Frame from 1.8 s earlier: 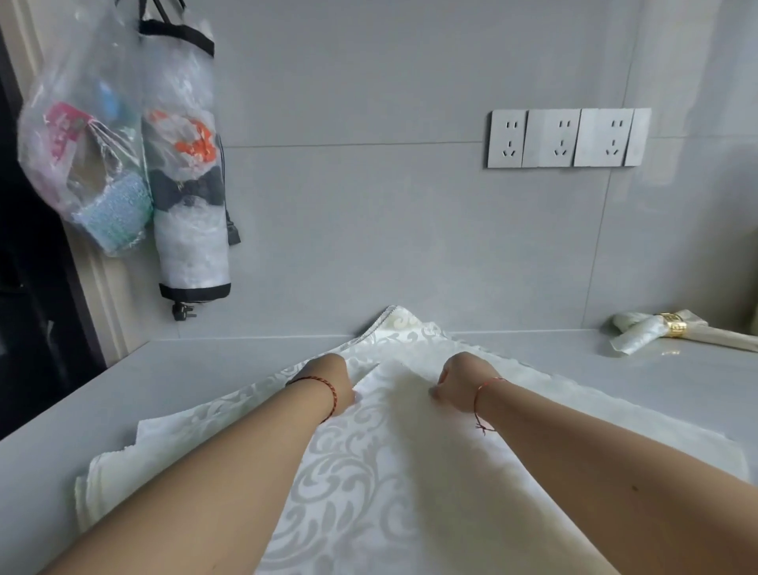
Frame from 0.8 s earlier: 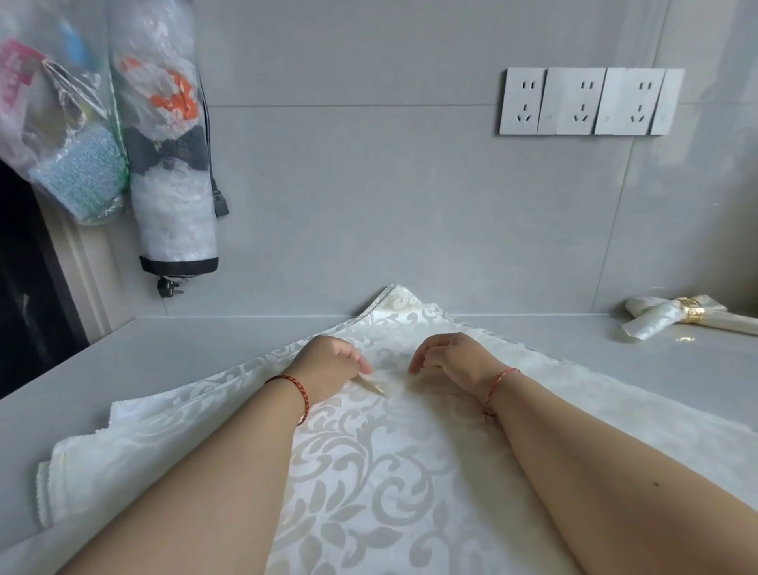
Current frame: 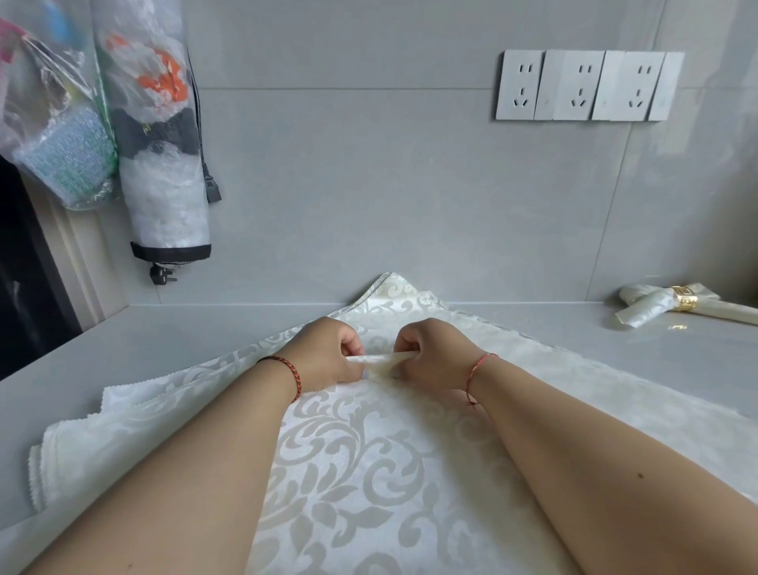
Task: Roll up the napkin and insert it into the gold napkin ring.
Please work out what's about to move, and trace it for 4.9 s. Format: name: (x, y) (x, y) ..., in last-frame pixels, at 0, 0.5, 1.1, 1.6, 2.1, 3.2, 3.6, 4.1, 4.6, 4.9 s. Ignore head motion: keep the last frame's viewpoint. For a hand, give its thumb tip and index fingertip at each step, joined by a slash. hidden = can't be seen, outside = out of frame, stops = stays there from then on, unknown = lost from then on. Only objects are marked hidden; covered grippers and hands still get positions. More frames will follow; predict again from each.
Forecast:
white patterned cloth napkin: (388, 462) (388, 470) (388, 471) (388, 479) (386, 489) (395, 498) (397, 516) (398, 509) (396, 536) (397, 546)
left hand: (365, 374)/(360, 367) (369, 374)/(348, 378) (358, 392)/(362, 384) (376, 403)/(362, 402) (364, 423)/(353, 400) (355, 435)/(356, 413) (326, 445)/(345, 458) (360, 463)/(356, 424) (341, 495)/(338, 488) (352, 490)/(330, 501)
right hand: (392, 370)/(399, 362) (397, 376)/(404, 377) (411, 389)/(412, 376) (410, 403)/(414, 398) (411, 415)/(414, 397) (428, 429)/(433, 414) (468, 428)/(445, 436) (438, 452)/(438, 429) (489, 448)/(446, 457) (444, 483)/(450, 477)

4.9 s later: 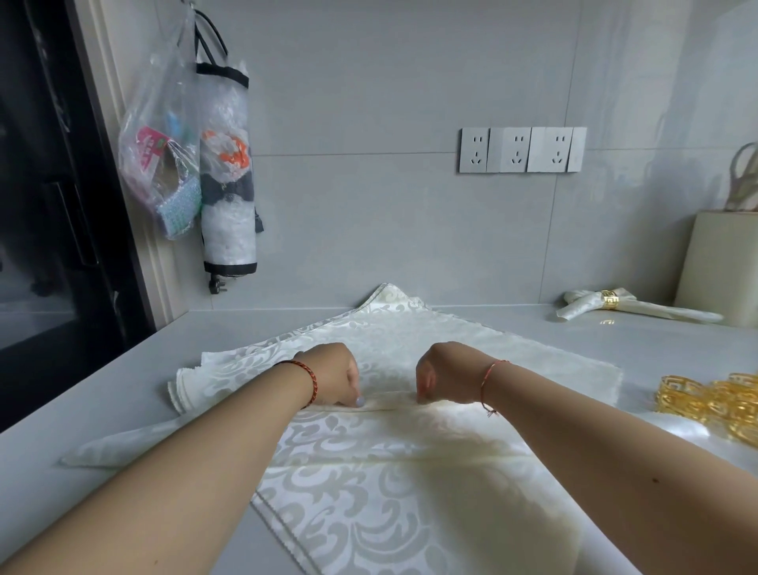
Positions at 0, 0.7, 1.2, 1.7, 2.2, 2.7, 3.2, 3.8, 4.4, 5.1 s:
white patterned cloth napkin: (388, 430) (392, 428) (395, 432) (395, 437) (397, 439) (399, 453) (394, 453) (358, 454) (328, 455) (341, 489)
left hand: (362, 401)/(349, 403) (355, 405)/(356, 401) (366, 420)/(361, 413) (349, 425)/(360, 425) (369, 435)/(368, 413) (348, 441)/(367, 440) (353, 454)/(397, 437) (304, 452)/(295, 457) (264, 460)/(258, 449) (263, 496)/(274, 497)
right hand: (416, 396)/(420, 395) (441, 390)/(425, 395) (422, 417)/(423, 400) (441, 413)/(430, 419) (429, 427)/(425, 410) (455, 428)/(431, 431) (441, 472)/(396, 440) (362, 479)/(335, 458) (324, 457)/(344, 446) (350, 485)/(336, 475)

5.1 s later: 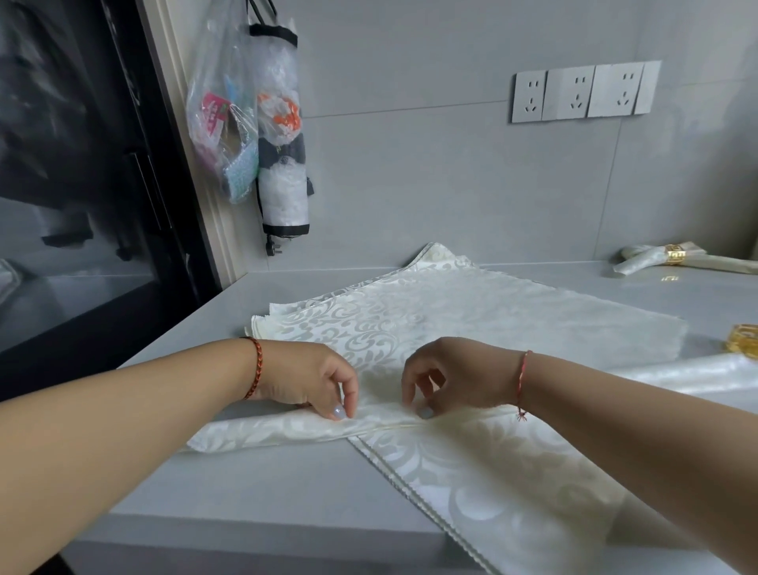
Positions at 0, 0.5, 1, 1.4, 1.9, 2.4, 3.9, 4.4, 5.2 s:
white patterned cloth napkin: (409, 413) (400, 415) (472, 422) (500, 400) (529, 401) (544, 403) (578, 413) (575, 414) (517, 404)
left hand: (341, 415)/(352, 415) (321, 418)/(364, 435) (400, 408)/(382, 402) (453, 372)/(432, 377) (476, 381)/(467, 383) (523, 393)/(485, 395) (518, 425)/(506, 411) (512, 442)/(510, 419) (513, 366)/(468, 392)
right hand: (416, 410)/(403, 401) (422, 402)/(397, 414) (412, 376)/(424, 403) (441, 384)/(460, 382) (501, 385)/(515, 385) (517, 393)/(541, 398) (593, 395)/(617, 383) unknown

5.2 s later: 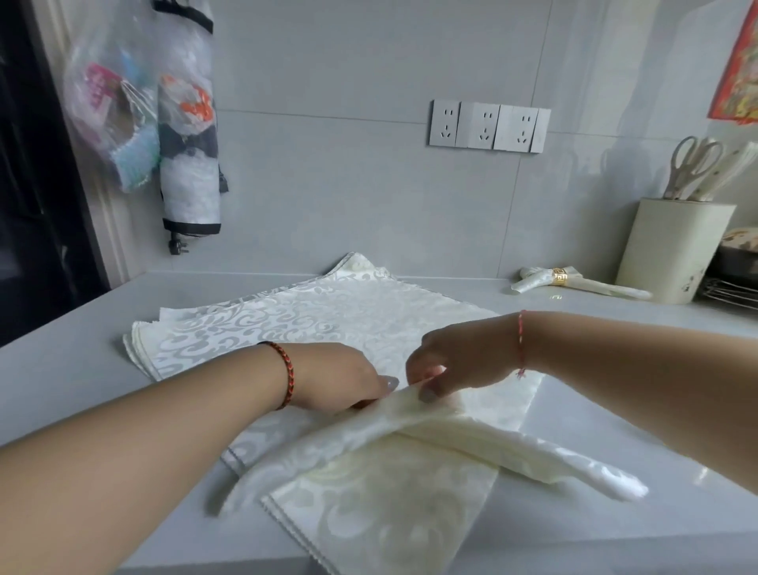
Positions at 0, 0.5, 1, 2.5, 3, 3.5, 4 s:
white patterned cloth napkin: (403, 415) (402, 423) (395, 425) (413, 389) (369, 369) (317, 354) (332, 359)
gold napkin ring: hidden hidden (609, 369) (606, 374) (528, 337) (507, 361) (466, 367)
left hand: (401, 378)/(355, 405) (402, 409)/(375, 412) (394, 423)/(392, 401) (406, 388)/(424, 387) (363, 372)/(387, 358) (304, 367)/(333, 340) (312, 374)/(344, 354)
right hand: (418, 396)/(417, 395) (409, 402)/(425, 401) (403, 409)/(404, 397) (584, 346)/(603, 352) (506, 323)/(523, 329) (505, 381)/(497, 348) (469, 391)/(464, 351)

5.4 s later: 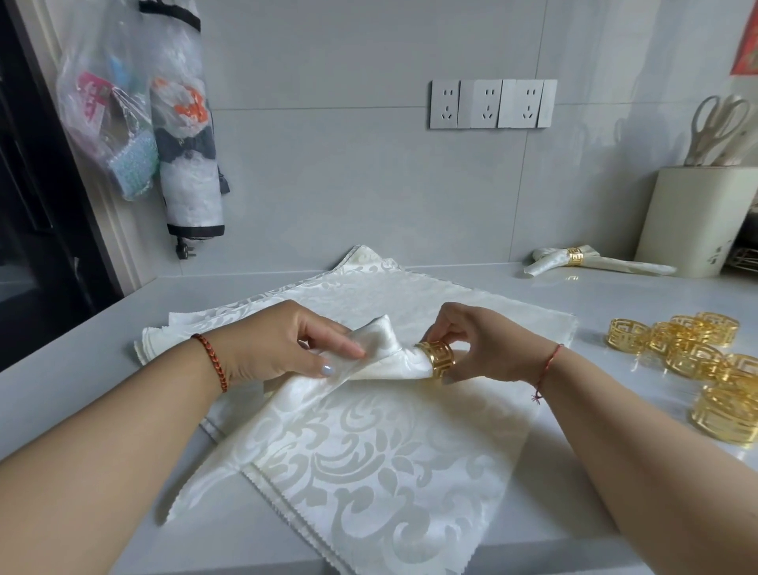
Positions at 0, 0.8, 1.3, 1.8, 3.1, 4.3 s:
white patterned cloth napkin: (355, 362) (357, 365) (358, 362) (366, 377) (380, 368) (379, 356)
gold napkin ring: (436, 358) (428, 368) (418, 357) (411, 358) (399, 355) (380, 355)
left hand: (335, 374)/(364, 353) (339, 379)/(370, 357) (339, 376)/(370, 353) (351, 395)/(389, 365) (360, 381)/(376, 363) (391, 359)/(384, 352)
right hand: (444, 384)/(434, 343) (437, 393)/(419, 352) (418, 377)/(417, 351) (410, 371)/(412, 348) (415, 342)/(413, 349) (429, 328)/(432, 339)

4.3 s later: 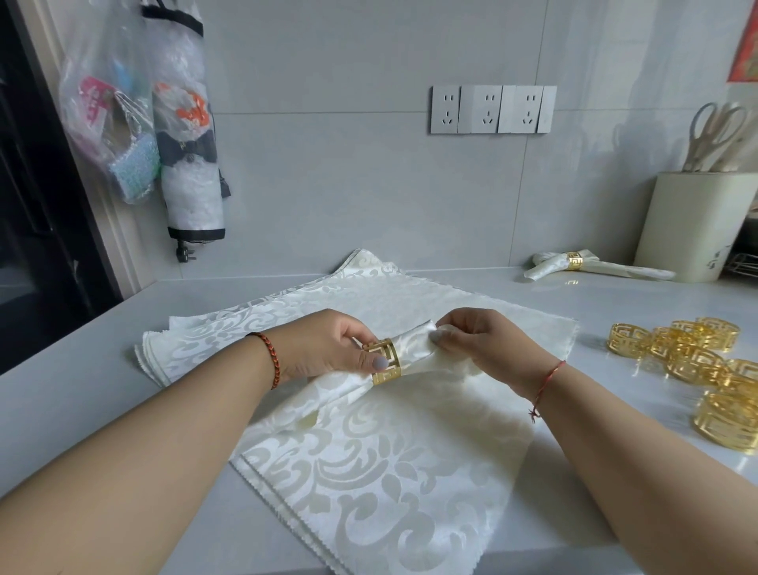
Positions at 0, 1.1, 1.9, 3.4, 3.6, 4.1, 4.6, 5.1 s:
white patterned cloth napkin: (381, 362) (395, 349) (408, 317) (466, 257) (522, 246) (603, 264) (582, 268) (582, 265)
gold napkin ring: (383, 360) (400, 344) (411, 314) (466, 255) (526, 243) (606, 263) (586, 268) (586, 264)
left hand: (394, 365)/(386, 357) (382, 360)/(383, 336) (389, 336)/(368, 300) (443, 265)/(410, 257) (486, 255)/(475, 239) (568, 276)/(569, 259) (568, 280)/(554, 261) (565, 276)/(551, 251)
right hand: (431, 333)/(435, 344) (422, 323)/(430, 325) (436, 301)/(442, 315) (500, 235)/(508, 239) (564, 241)/(559, 234) (641, 255)/(629, 251) (617, 263)/(604, 260) (633, 256)/(619, 239)

